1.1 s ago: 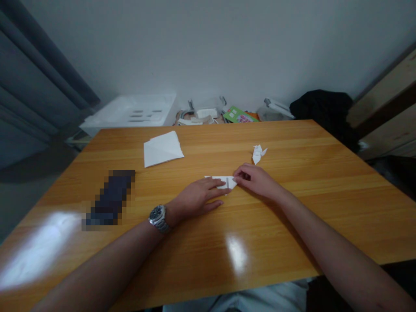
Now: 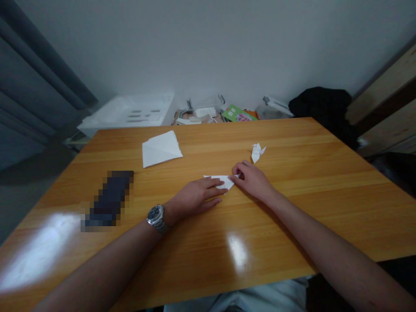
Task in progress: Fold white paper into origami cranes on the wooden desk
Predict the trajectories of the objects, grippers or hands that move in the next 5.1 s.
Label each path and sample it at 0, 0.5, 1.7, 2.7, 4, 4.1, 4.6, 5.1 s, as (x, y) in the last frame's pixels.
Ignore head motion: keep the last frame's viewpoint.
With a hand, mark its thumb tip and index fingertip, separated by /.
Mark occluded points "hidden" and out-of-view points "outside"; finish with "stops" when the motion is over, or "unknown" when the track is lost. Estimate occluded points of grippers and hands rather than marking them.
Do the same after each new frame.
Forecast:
right hand: (231, 176)/(235, 176) (231, 176)/(235, 176) (231, 176)/(235, 176) (231, 177)/(236, 176) (237, 185)/(228, 179) (237, 183)/(229, 177) (244, 172)/(237, 166) (235, 187)/(225, 174)

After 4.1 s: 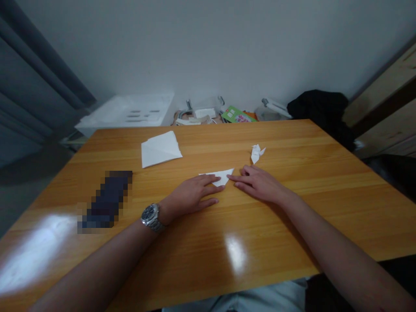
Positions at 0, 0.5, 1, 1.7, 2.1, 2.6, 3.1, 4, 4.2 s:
right hand: (237, 184)/(228, 177) (244, 173)/(236, 167) (234, 188)/(224, 174) (241, 178)/(233, 173) (238, 186)/(227, 178) (240, 179)/(231, 172) (244, 174)/(235, 165) (235, 195)/(224, 183) (235, 198)/(224, 184)

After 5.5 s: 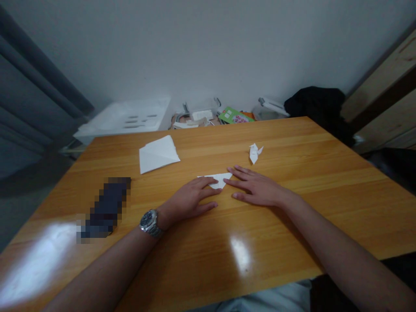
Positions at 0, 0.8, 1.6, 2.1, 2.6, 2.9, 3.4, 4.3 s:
left hand: (216, 206)/(222, 192) (215, 196)/(216, 181) (216, 195)/(218, 181) (218, 200)/(220, 188) (217, 198)/(219, 181) (217, 196)/(220, 184) stops
right hand: (235, 198)/(225, 181) (239, 194)/(231, 182) (236, 197)/(225, 180) (232, 189)/(222, 181) (231, 191)/(224, 188) (230, 192)/(223, 189) (231, 191)/(227, 190) (233, 191)/(228, 190)

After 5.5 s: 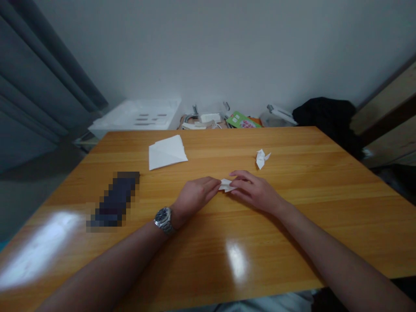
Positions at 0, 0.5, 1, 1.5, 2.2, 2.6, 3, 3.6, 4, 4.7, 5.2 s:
left hand: (219, 189)/(220, 187) (218, 186)/(220, 182) (219, 187)/(221, 182) (223, 187)/(229, 180) (219, 184)/(226, 181) (220, 185)/(220, 189) (222, 186)/(222, 188) (225, 186)/(231, 181) (217, 172)/(228, 183) (220, 181)/(219, 174) (227, 190)/(224, 175)

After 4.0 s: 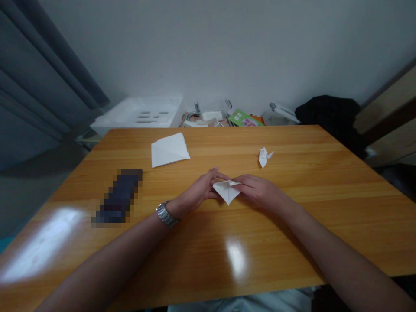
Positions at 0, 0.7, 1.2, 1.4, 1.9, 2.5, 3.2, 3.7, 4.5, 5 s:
white paper folded into an origami base: (228, 190) (222, 183) (228, 190) (229, 193) (234, 195) (234, 193) (235, 195) (235, 196) (232, 193) (230, 195)
left hand: (220, 170)/(231, 181) (223, 178)/(222, 172) (229, 187)/(226, 173) (231, 189)/(228, 178) (229, 182)/(228, 185) (227, 180)/(225, 186) (230, 186)/(228, 189) (230, 186)/(228, 189) (228, 180)/(225, 185) (225, 178)/(223, 185)
right hand: (240, 192)/(229, 190) (244, 188)/(233, 186) (235, 185)/(234, 182) (235, 187)/(233, 185) (236, 187)/(233, 186) (236, 184)/(236, 186) (233, 187)/(232, 188) (234, 186)/(232, 190) stops

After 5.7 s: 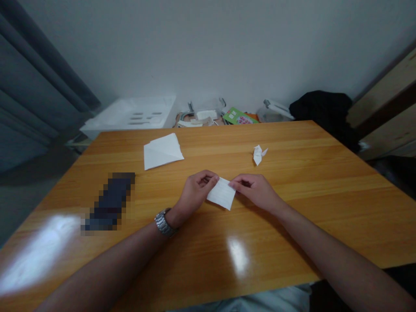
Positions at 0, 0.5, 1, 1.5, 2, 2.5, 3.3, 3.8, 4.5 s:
white paper folded into an origami base: (222, 193) (224, 198) (230, 188) (232, 193) (233, 195) (233, 195) (232, 191) (223, 184) (223, 183)
left hand: (220, 177)/(219, 182) (223, 182)/(222, 186) (222, 182)/(221, 184) (225, 186)/(224, 188) (226, 188)/(224, 190) (225, 188)/(224, 190) (222, 188)/(225, 184) (218, 189)/(221, 181) (220, 194)/(224, 183)
right hand: (231, 184)/(230, 189) (229, 186)/(226, 188) (234, 178)/(233, 181) (231, 181)/(230, 184) (229, 183)/(229, 187) (231, 181)/(232, 191) (231, 177)/(230, 183) (231, 181)/(226, 179) (238, 189)/(230, 187)

